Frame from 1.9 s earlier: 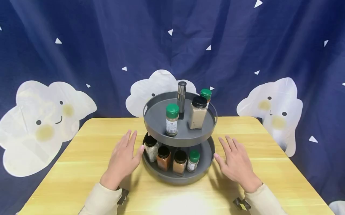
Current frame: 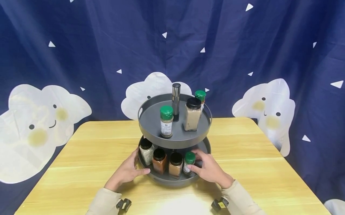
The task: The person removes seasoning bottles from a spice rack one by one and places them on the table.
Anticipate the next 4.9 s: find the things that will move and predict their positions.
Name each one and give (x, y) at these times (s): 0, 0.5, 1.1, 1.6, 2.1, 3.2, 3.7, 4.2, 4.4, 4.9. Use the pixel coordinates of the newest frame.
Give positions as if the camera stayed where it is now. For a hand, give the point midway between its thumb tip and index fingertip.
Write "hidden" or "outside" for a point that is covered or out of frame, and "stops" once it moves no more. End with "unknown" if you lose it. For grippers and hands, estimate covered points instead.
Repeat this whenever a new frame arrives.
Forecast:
small green-capped spice bottle: (189, 162) (189, 162) (191, 160) (192, 158) (197, 156) (208, 151) (216, 149) (221, 150) (223, 151) (225, 155)
right hand: (188, 161) (189, 159) (190, 157) (191, 156) (195, 154) (208, 150) (216, 147) (222, 148) (224, 149) (225, 153)

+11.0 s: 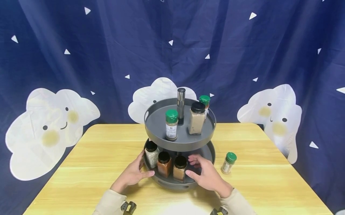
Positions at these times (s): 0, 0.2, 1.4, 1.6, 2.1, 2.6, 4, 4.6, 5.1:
black-lidded jar of tan-brown spice: (180, 168) (180, 168) (180, 168) (180, 168) (180, 168) (182, 167) (193, 163) (196, 161) (201, 159)
right hand: (186, 165) (185, 166) (181, 168) (181, 168) (181, 168) (183, 167) (195, 160) (198, 159) (204, 156)

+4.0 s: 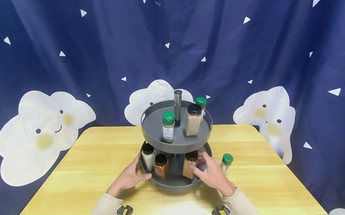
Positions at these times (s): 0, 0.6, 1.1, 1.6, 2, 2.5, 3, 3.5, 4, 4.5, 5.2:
black-lidded jar of tan-brown spice: (190, 165) (193, 163) (198, 161) (203, 159) (207, 160) (212, 160) (216, 162) (221, 165) (226, 168) (231, 172) (235, 174)
right hand: (192, 162) (195, 161) (201, 157) (206, 157) (210, 157) (215, 158) (220, 160) (225, 163) (229, 166) (235, 169) (239, 171)

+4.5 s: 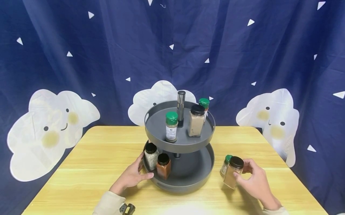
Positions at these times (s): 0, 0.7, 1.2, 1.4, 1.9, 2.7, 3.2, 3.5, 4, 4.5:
black-lidded jar of tan-brown spice: (233, 173) (237, 175) (237, 174) (238, 173) (239, 173) stops
right hand: (237, 170) (241, 172) (242, 172) (241, 171) (242, 171) (243, 170) (247, 167) (247, 164) (238, 161) (214, 161)

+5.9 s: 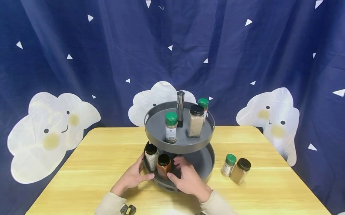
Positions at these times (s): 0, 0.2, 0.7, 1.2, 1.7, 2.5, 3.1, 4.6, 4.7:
black-lidded jar of red spice: (164, 167) (164, 167) (165, 167) (165, 167) (167, 166) (175, 166) (184, 166) (206, 162) (207, 162)
right hand: (169, 168) (167, 168) (164, 168) (165, 168) (167, 168) (175, 168) (184, 166) (207, 164) (209, 163)

